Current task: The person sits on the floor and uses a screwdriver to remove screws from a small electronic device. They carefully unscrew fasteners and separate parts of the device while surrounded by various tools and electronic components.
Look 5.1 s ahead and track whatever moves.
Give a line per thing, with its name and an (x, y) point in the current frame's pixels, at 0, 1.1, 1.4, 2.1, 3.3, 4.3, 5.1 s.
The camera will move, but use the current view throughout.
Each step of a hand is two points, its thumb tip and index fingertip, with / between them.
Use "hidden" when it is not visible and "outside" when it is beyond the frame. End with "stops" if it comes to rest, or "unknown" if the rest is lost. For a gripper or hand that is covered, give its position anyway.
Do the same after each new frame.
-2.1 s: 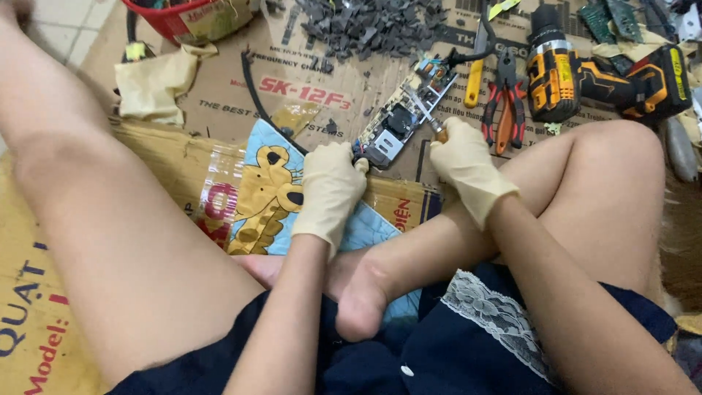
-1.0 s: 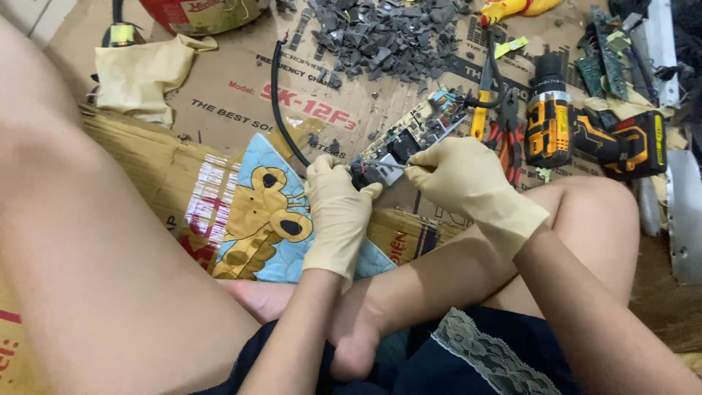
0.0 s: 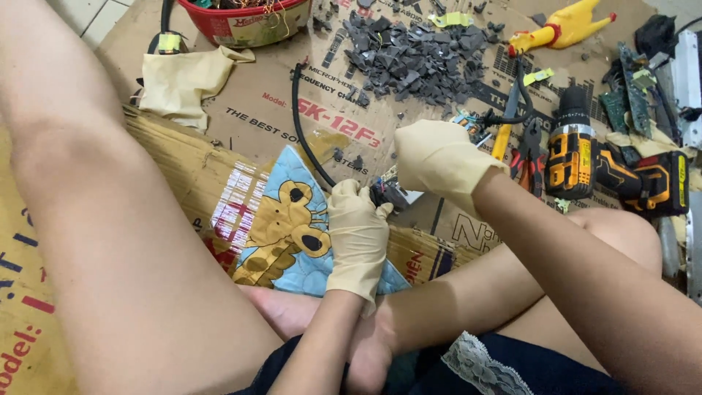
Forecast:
circuit board with black cables: (404, 181) (411, 184) (454, 143) (429, 169) (426, 158) (423, 162) (431, 162)
screwdriver: hidden hidden hidden (436, 208) (430, 187) (430, 188) (427, 214)
left hand: (393, 202)/(369, 196) (389, 206)/(366, 195) (390, 203)/(367, 199) (389, 212)/(370, 206) (379, 211)/(365, 188) (382, 214)/(362, 185) (396, 219)/(389, 185)
right hand: (414, 165)/(419, 165) (406, 157)/(414, 153) (399, 174)/(400, 171) (441, 218)/(442, 204) (462, 190)/(459, 189) (443, 191)/(441, 186) (432, 225)/(426, 210)

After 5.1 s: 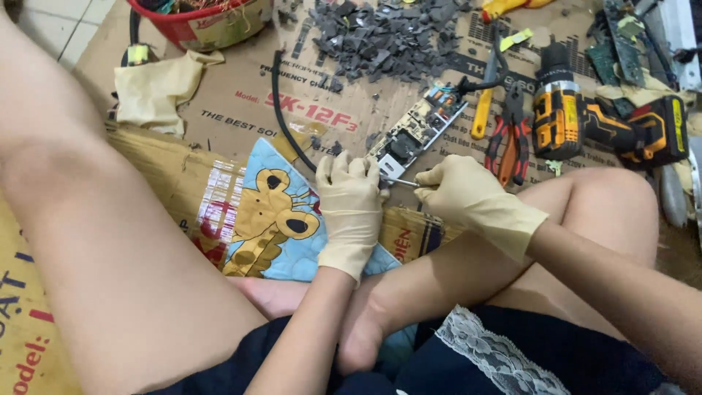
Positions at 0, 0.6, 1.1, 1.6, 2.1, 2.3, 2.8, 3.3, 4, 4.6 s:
screwdriver: (417, 184) (442, 164) (431, 188) (403, 179) (396, 172) (397, 182) (398, 195) (401, 189) (402, 196) (399, 199)
left hand: (389, 194)/(377, 160) (404, 197)/(387, 189) (361, 168)/(339, 149) (366, 184)/(350, 176) (363, 184)/(346, 167) (363, 183)/(347, 166) (365, 184)/(347, 165) (368, 181)/(350, 158) (364, 174)/(360, 167) (363, 168)/(355, 166)
right hand: (422, 195)/(416, 181) (441, 173)/(445, 165) (431, 195)/(428, 180) (410, 180)/(421, 193) (406, 173)/(414, 182) (399, 187)/(403, 191) (400, 202)/(401, 197) (405, 186)/(405, 208) (403, 190)/(418, 211) (401, 207)/(398, 205)

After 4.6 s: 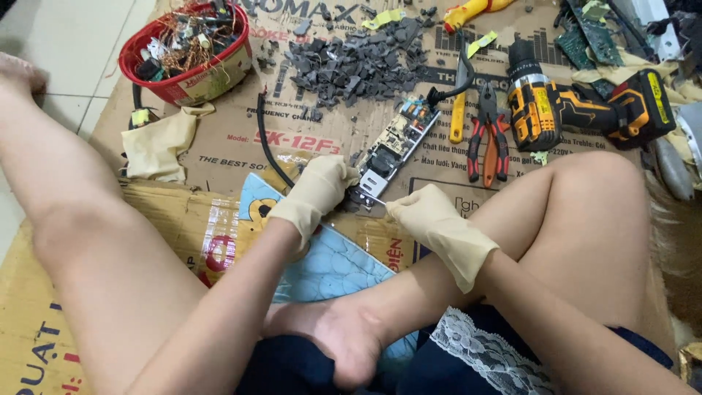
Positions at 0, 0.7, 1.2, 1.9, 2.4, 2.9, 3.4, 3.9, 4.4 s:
circuit board with black cables: (393, 148) (393, 145) (367, 169) (366, 177) (386, 132) (374, 126) (382, 124) (377, 125) (385, 126)
screwdriver: (386, 205) (389, 194) (365, 171) (374, 165) (380, 160) (357, 153) (364, 166) (370, 177) (388, 190)
left hand: (353, 182)/(345, 181) (351, 198)/(337, 189) (352, 208)/(338, 191) (353, 206)/(335, 195) (342, 177)/(326, 169) (337, 165)/(315, 153) (335, 163)/(325, 158) (329, 161)/(318, 151) (356, 163)/(341, 178)
right hand: (388, 211)/(387, 211) (392, 198)/(389, 196) (379, 171)/(385, 168) (364, 170)/(373, 166) (388, 169)/(384, 161) (372, 159)/(373, 152) (346, 167)/(351, 174) (369, 182)/(375, 170) (389, 199)/(393, 184)

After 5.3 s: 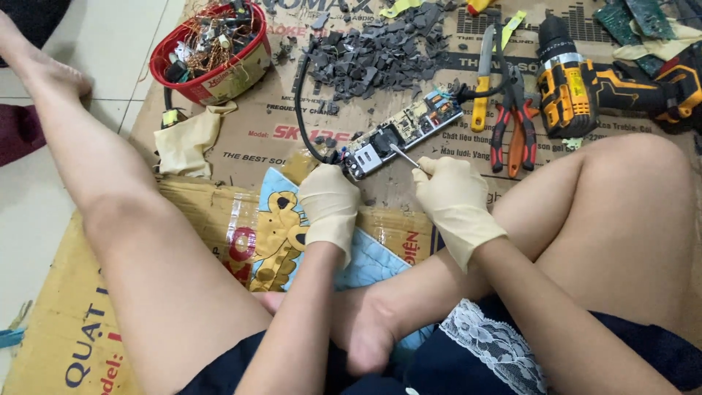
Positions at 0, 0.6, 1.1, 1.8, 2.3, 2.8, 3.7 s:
circuit board with black cables: (401, 134) (409, 130) (410, 126) (401, 125) (386, 128) (391, 124) (385, 125)
screwdriver: (419, 167) (438, 157) (439, 156) (394, 167) (375, 157) (383, 153) (386, 147)
left hand: (362, 164)/(354, 163) (336, 155)/(333, 143) (342, 157)/(345, 145) (346, 164)/(339, 151) (336, 139)/(336, 146) (339, 143)/(340, 153) (331, 138)/(334, 141)
right hand: (416, 172)/(415, 164) (439, 163)/(434, 161) (440, 163)/(439, 156) (397, 174)/(397, 164) (379, 157)/(392, 164) (388, 156)/(397, 157) (398, 153)/(400, 148)

